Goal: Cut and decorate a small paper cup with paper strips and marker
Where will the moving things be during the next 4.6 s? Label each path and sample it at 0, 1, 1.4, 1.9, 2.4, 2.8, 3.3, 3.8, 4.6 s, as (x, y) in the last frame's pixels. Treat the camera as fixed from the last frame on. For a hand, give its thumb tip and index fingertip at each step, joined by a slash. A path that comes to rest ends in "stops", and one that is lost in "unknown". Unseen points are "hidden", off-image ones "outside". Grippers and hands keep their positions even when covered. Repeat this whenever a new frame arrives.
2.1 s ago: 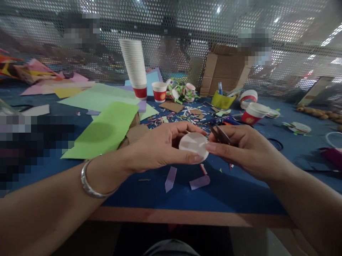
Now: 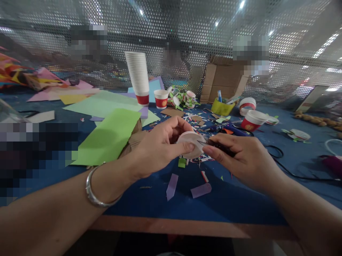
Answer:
small cut-down white paper cup with red trim: (191, 145) (197, 153) (193, 153) (188, 147) (191, 152) (191, 152) (190, 150) (190, 154) (190, 156)
left hand: (201, 144)/(192, 134) (212, 152)/(193, 141) (206, 147)/(192, 140) (196, 142)/(185, 137) (204, 147)/(189, 139) (204, 148)/(189, 140) (204, 147)/(187, 139) (198, 152)/(192, 145) (207, 155)/(200, 149)
right hand: (202, 148)/(209, 156) (206, 149)/(208, 155) (203, 149)/(209, 161) (204, 151)/(210, 162) (205, 149)/(213, 163) (206, 150)/(210, 162) (205, 147)/(207, 157) (205, 142)/(210, 154) (203, 151)/(206, 158)

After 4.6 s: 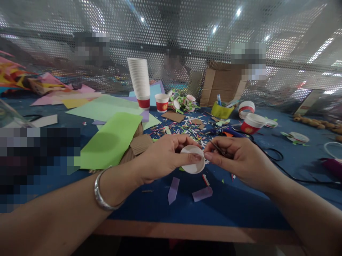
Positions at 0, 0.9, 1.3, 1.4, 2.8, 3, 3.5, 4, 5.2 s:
small cut-down white paper cup with red trim: (192, 159) (184, 147) (183, 139) (182, 139) (186, 141) (186, 141) (193, 146) (195, 150) (189, 147)
small dark metal snips: (219, 149) (220, 145) (221, 143) (222, 143) (221, 141) (222, 141) (217, 148) (221, 149) (220, 145)
left hand: (208, 159)/(201, 152) (198, 145)/(191, 134) (192, 146)/(190, 133) (192, 146)/(190, 133) (197, 145)/(193, 134) (198, 146)/(191, 134) (200, 155)/(199, 138) (205, 160)/(202, 142) (196, 148)/(195, 139)
right hand: (204, 155)/(207, 161) (205, 146)/(209, 149) (205, 145)/(209, 145) (205, 144)/(210, 145) (206, 146)/(208, 147) (207, 143)/(208, 144) (203, 150)/(204, 152) (208, 154)/(209, 159) (204, 147)/(205, 151)

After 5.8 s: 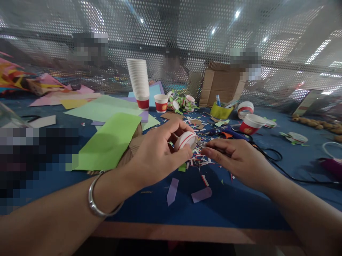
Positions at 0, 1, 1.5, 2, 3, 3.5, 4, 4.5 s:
small cut-down white paper cup with red trim: (185, 142) (185, 147) (186, 144) (187, 147) (192, 155) stops
left hand: (190, 148)/(192, 136) (194, 146)/(191, 141) (193, 142)/(189, 138) (197, 145)/(189, 141) (207, 150)/(190, 147) (207, 154)/(190, 150) (207, 152)/(190, 148) (210, 153)/(193, 150)
right hand: (203, 149)/(207, 160) (204, 155)/(208, 168) (205, 150)/(209, 161) (204, 149)/(206, 159) (206, 152)/(211, 163) (207, 155)/(218, 166) (206, 152)/(210, 158) (207, 154)/(211, 163)

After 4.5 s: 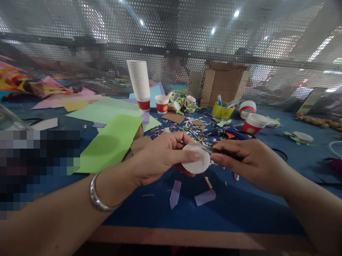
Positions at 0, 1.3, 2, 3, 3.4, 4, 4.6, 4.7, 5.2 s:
small cut-down white paper cup with red trim: (196, 159) (198, 165) (195, 161) (187, 147) (188, 148) (188, 149) (187, 150) (187, 150) (193, 158)
left hand: (213, 155)/(196, 152) (214, 165)/(199, 156) (209, 160)/(199, 154) (196, 151)/(192, 143) (194, 149)/(193, 143) (194, 151)/(194, 146) (203, 148)/(194, 146) (202, 148)/(193, 145) (210, 151)/(193, 148)
right hand: (210, 156)/(215, 165) (212, 160)/(217, 169) (202, 157)/(209, 160) (204, 155)/(203, 159) (204, 155)/(204, 163) (207, 157)/(210, 168) (209, 156)/(213, 167) stops

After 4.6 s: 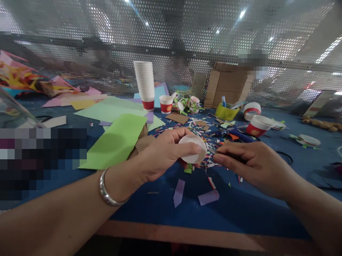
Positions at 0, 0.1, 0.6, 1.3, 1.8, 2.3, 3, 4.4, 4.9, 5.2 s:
small cut-down white paper cup with red trim: (192, 149) (192, 150) (198, 157) (197, 154) (203, 159) (205, 163) (201, 160) (198, 164) (198, 166) (199, 167)
left hand: (208, 148)/(199, 146) (207, 148)/(198, 145) (216, 151)/(198, 147) (212, 147)/(196, 146) (218, 154)/(201, 150) (219, 158)/(202, 153) (219, 151)/(199, 151) (220, 158)/(199, 155) (219, 162)/(199, 156) (219, 165)/(201, 156)
right hand: (214, 156)/(217, 167) (214, 156)/(216, 165) (213, 156)/(217, 164) (213, 156)/(213, 158) (216, 160)/(212, 161) (218, 165)/(216, 166) (216, 156)/(222, 167) (214, 163)/(214, 167) (213, 164)/(216, 170) (214, 164)/(215, 170)

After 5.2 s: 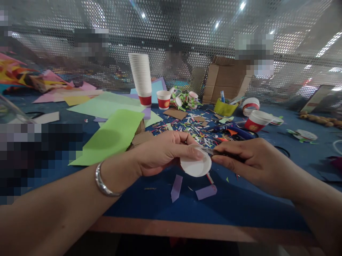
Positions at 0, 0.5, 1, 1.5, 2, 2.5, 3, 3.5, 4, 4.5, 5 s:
small cut-down white paper cup with red trim: (196, 162) (194, 163) (195, 166) (196, 167) (195, 175) (198, 189) (194, 196) (193, 162) (189, 155) (192, 158) (195, 159)
small dark metal snips: (222, 153) (222, 156) (224, 156) (222, 152) (219, 162) (227, 166) (223, 175) (224, 150) (220, 150) (219, 151) (222, 151)
left hand: (217, 160)/(198, 151) (215, 157)/(198, 153) (214, 161)/(200, 153) (216, 162)/(198, 157) (221, 175)/(204, 167) (222, 189)/(211, 179) (212, 193)/(216, 187) (212, 154)/(195, 152) (207, 146)/(197, 146) (209, 149)/(199, 149) (214, 150)/(202, 150)
right hand: (212, 159)/(212, 165) (213, 160)/(212, 165) (215, 164)/(220, 172) (207, 162)/(211, 163) (209, 167)/(212, 173) (215, 180)/(223, 186) (214, 188)/(220, 192) (211, 152)/(218, 161) (206, 154)/(210, 162) (206, 153)/(209, 163) (210, 155)/(213, 165)

